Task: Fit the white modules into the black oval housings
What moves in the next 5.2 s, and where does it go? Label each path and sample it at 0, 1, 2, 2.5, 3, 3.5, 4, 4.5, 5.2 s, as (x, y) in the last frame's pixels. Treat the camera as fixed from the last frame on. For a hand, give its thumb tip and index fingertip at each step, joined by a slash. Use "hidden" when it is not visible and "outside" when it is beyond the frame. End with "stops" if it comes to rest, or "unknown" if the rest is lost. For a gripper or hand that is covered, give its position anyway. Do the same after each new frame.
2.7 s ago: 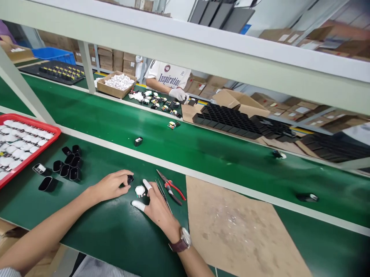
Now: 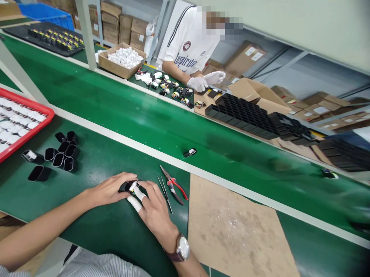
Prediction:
black oval housing: (127, 186) (121, 193) (119, 188) (120, 186) (121, 186) (121, 186) (129, 183) (132, 182) (141, 133)
white circuit module: (134, 187) (133, 188) (131, 188) (131, 187) (132, 187) (130, 186) (134, 185) (137, 159) (141, 131)
metal tweezers: (165, 194) (146, 194) (142, 191) (142, 189) (142, 188) (145, 186) (145, 186) (155, 195) (169, 198)
left hand: (128, 192)/(137, 178) (128, 192)/(131, 185) (128, 192)/(130, 181) (128, 192)/(130, 180) (128, 192)/(130, 180) (128, 192)/(132, 182) (129, 191)/(132, 193) (124, 170)/(121, 172) (141, 152)/(144, 144)
right hand: (134, 197)/(131, 191) (157, 205)/(150, 204) (154, 196)/(147, 201) (151, 192)/(145, 197) (151, 192)/(145, 197) (158, 194)/(150, 191) (139, 194)/(132, 184) (161, 202)/(155, 192) (171, 205)/(160, 193)

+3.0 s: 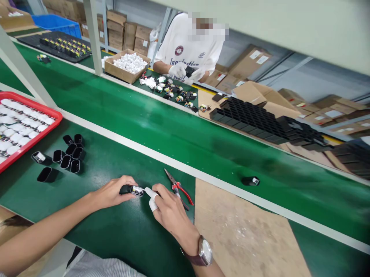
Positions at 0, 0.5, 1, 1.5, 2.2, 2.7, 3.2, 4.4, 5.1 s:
black oval housing: (128, 189) (128, 190) (133, 187) (135, 182) (146, 136) (263, 193) stops
white circuit module: (138, 191) (136, 190) (138, 189) (141, 166) (146, 134) (268, 193) stops
metal tweezers: (149, 192) (152, 190) (150, 190) (158, 196) (170, 197) (172, 200) stops
black oval housing: (51, 175) (51, 175) (51, 175) (51, 175) (51, 175) (51, 175) (51, 175) (79, 178) (132, 190)
black oval housing: (44, 175) (44, 175) (44, 175) (44, 175) (44, 175) (44, 175) (44, 175) (81, 172) (123, 176)
left hand: (133, 195)/(135, 184) (133, 196)/(136, 185) (133, 195)/(137, 197) (129, 174)/(126, 175) (146, 155)/(149, 147) (26, 182)/(28, 174) (3, 160)/outside outside outside
right hand: (156, 196)/(150, 201) (163, 198)/(155, 195) (144, 198)/(137, 188) (166, 207)/(160, 196) (176, 210)/(165, 198) unknown

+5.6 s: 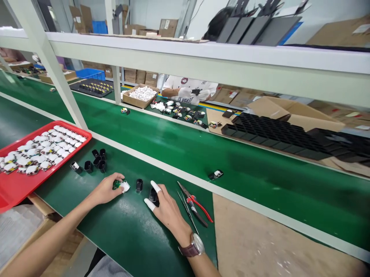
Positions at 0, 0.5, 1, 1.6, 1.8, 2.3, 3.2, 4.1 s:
black oval housing: (154, 196) (156, 192) (156, 192) (158, 193) (157, 206) (153, 210) (153, 211) (153, 205)
white circuit module: (117, 184) (123, 201) (125, 202) (163, 223) (167, 228) (169, 217) (161, 210) (160, 203)
left hand: (123, 187)/(122, 178) (126, 204)/(129, 190) (127, 186)/(131, 177) (158, 203)/(157, 204) (157, 212)/(158, 213) (155, 218)/(159, 197) (153, 218)/(160, 199) (153, 215)/(159, 214)
right hand: (149, 199)/(151, 181) (141, 211)/(142, 192) (126, 214)/(126, 208) (166, 235)/(159, 220) (167, 240)/(166, 221) (174, 230)/(170, 215) (166, 222)/(158, 211) (163, 219)/(159, 203)

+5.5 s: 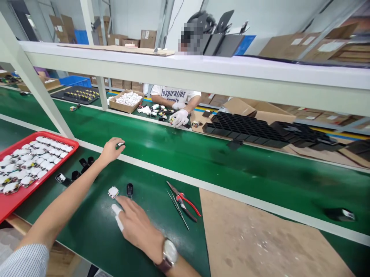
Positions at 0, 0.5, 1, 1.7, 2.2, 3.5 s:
black oval housing: (120, 145) (134, 147) (152, 151) stops
black oval housing: (130, 189) (134, 192) (138, 194) (137, 198) stops
white circuit module: (121, 144) (134, 146) (152, 150) stops
white circuit module: (113, 192) (135, 214) (155, 211) (147, 206) (145, 203) (142, 204)
right hand: (121, 215)/(116, 206) (138, 228)/(141, 224) (156, 222)/(160, 208) (154, 211)/(149, 197) (149, 207)/(143, 196) (147, 211)/(142, 200)

